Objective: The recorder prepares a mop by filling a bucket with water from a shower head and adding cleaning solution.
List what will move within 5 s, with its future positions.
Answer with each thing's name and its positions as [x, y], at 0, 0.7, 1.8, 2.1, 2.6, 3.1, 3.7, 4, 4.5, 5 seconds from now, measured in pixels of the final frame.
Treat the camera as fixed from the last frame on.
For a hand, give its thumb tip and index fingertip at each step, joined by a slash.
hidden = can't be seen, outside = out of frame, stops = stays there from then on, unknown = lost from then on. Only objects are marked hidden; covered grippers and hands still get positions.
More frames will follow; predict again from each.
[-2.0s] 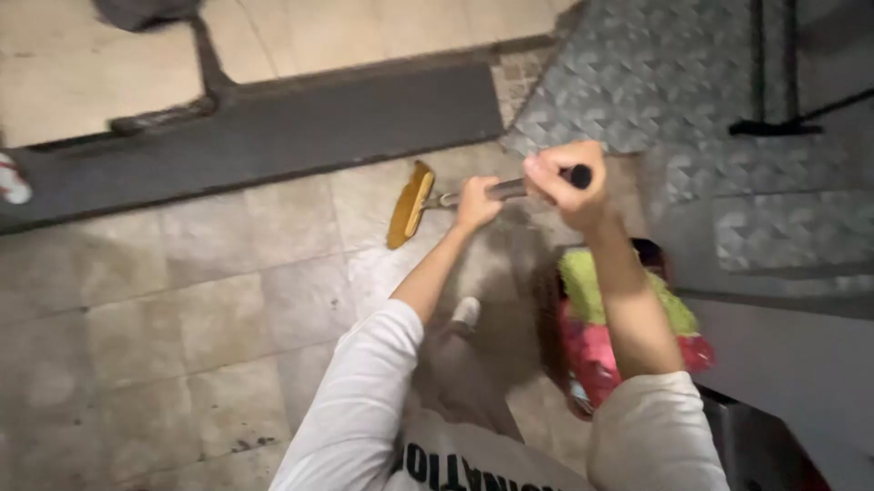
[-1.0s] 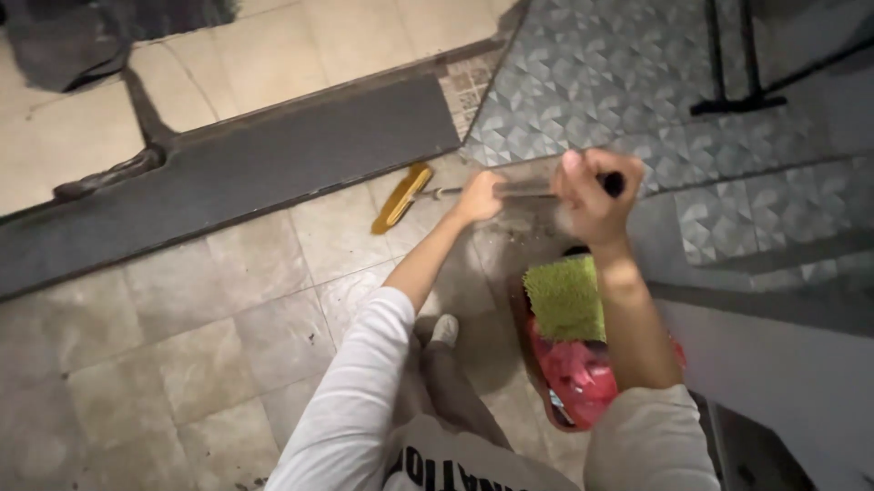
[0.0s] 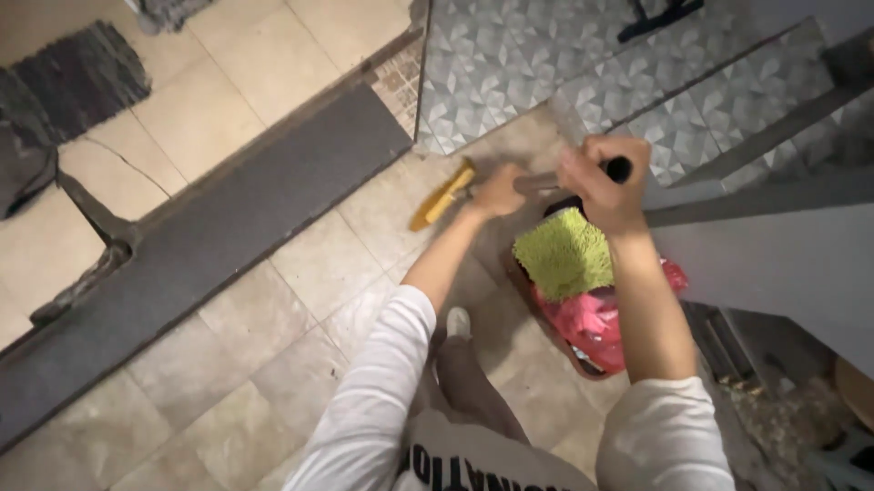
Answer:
yellow broom with metal handle: [483, 191] [506, 177] [505, 255] [592, 217] [548, 235] [575, 209] [434, 375] [408, 406] [428, 347] [335, 294]
left hand: [536, 191]/[543, 195] [541, 167]/[543, 169] [516, 214]/[512, 211] [590, 177]/[580, 164] [564, 193]/[559, 195] [530, 228]/[553, 229] [455, 291]/[451, 289] [425, 327]/[425, 327] [455, 271]/[453, 269] [365, 256]/[364, 257]
right hand: [569, 153]/[590, 186] [524, 170]/[564, 175] [587, 190]/[626, 206] [591, 224]/[619, 225] [677, 158]/[686, 187] [555, 233]/[576, 231] [523, 380]/[532, 366] [426, 431]/[459, 431] [450, 431]/[484, 407] [379, 257]/[404, 265]

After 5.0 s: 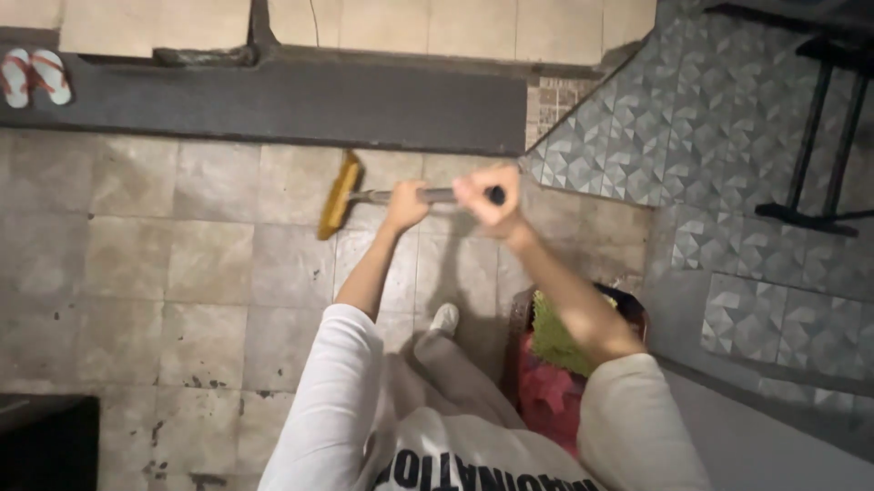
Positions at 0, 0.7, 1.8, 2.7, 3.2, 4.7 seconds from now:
yellow broom with metal handle: [393, 196] [475, 199] [339, 147] [255, 143] [420, 139] [54, 144]
left hand: [431, 196]/[430, 196] [533, 201]/[534, 195] [415, 150]/[417, 148] [328, 147]/[331, 145] [449, 134]/[443, 137] [154, 129]/[156, 129]
right hand: [461, 181]/[473, 206] [570, 136]/[607, 184] [287, 70]/[334, 107] [279, 56]/[303, 99] [489, 26]/outside [7, 63]/[57, 94]

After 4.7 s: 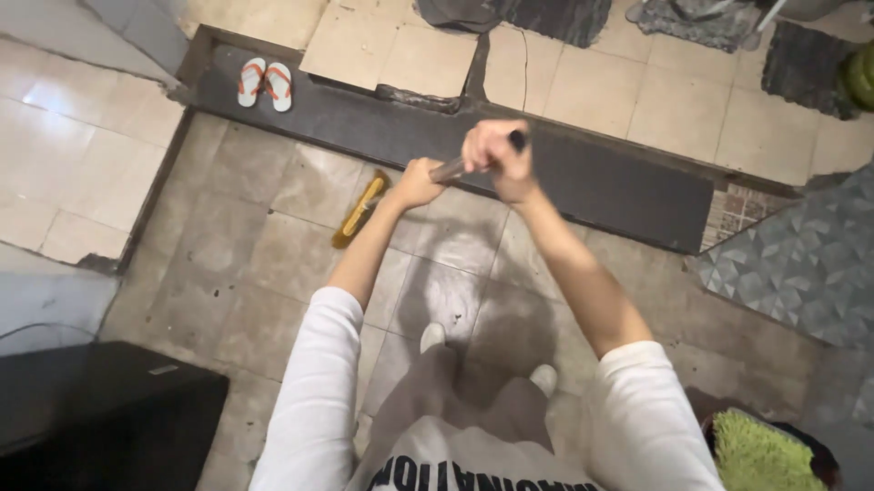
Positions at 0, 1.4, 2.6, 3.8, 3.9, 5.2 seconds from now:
yellow broom with metal handle: [407, 187] [763, 325] outside outside outside outside
left hand: [452, 179]/[451, 177] [763, 333]/[763, 333] [849, 358]/[848, 352] outside outside outside
right hand: [482, 141]/[484, 166] outside outside outside outside outside

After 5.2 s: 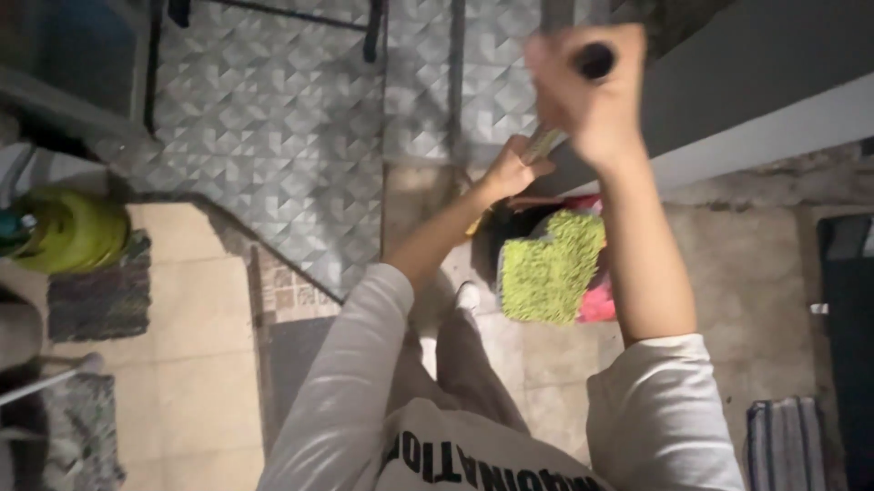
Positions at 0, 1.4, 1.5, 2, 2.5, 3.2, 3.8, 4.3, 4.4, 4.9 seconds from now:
yellow broom with metal handle: [512, 170] [511, 130] [491, 131] [561, 131] [509, 138] [459, 222] [439, 194] [451, 163] [454, 161] [570, 142]
left hand: [548, 168]/[539, 163] [522, 131]/[524, 126] [502, 131]/[502, 127] [579, 137]/[577, 120] [518, 140]/[512, 142] [496, 200]/[500, 194] [484, 187]/[490, 182] [470, 169]/[469, 167] [471, 167]/[471, 164] [592, 122]/[583, 107]
right hand: [538, 46]/[567, 105] [542, 55]/[573, 77] [518, 55]/[550, 83] outside/[626, 40] [541, 77]/[568, 94] [431, 128]/[451, 140] [487, 148]/[503, 174] [483, 125]/[504, 147] [482, 114]/[505, 140] outside

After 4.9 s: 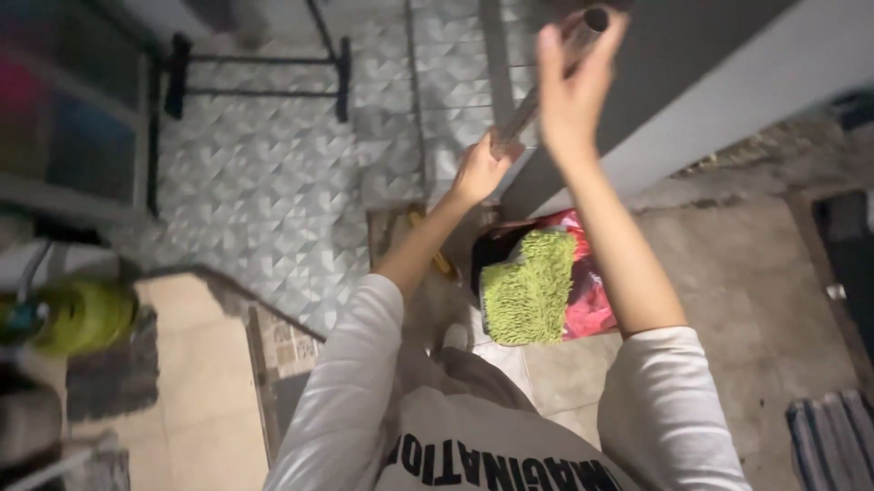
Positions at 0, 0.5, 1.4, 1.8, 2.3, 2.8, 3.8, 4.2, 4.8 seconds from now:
yellow broom with metal handle: [481, 172] [547, 130] [565, 106] [560, 94] [558, 87] [558, 87] hidden hidden hidden
left hand: [512, 151]/[503, 138] [569, 125]/[572, 106] [588, 100]/[587, 81] [585, 104]/[583, 56] [573, 99]/[581, 43] [569, 98]/[582, 48] outside outside outside
right hand: [547, 34]/[571, 28] [581, 72]/[596, 78] [577, 103]/[606, 108] [577, 102]/[606, 109] [576, 104]/[605, 112] [577, 106]/[609, 112] outside outside outside

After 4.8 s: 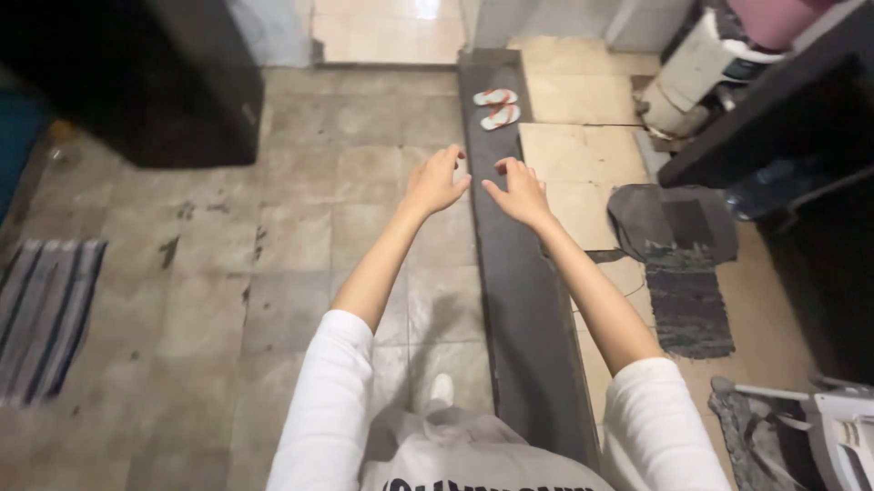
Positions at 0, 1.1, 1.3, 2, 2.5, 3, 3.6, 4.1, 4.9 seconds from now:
pink spin mop bucket: [778, 19] [778, 19] [778, 19] [778, 19] [770, 25] [730, 74] [733, 52] outside outside
left hand: [468, 179]/[460, 156] [644, 22]/[646, 7] outside outside outside outside outside outside outside
right hand: [484, 184]/[499, 166] [654, 43]/[670, 43] [690, 24]/[706, 24] outside [808, 19]/[819, 31] [799, 56]/[817, 71] [812, 19]/[830, 35] outside outside

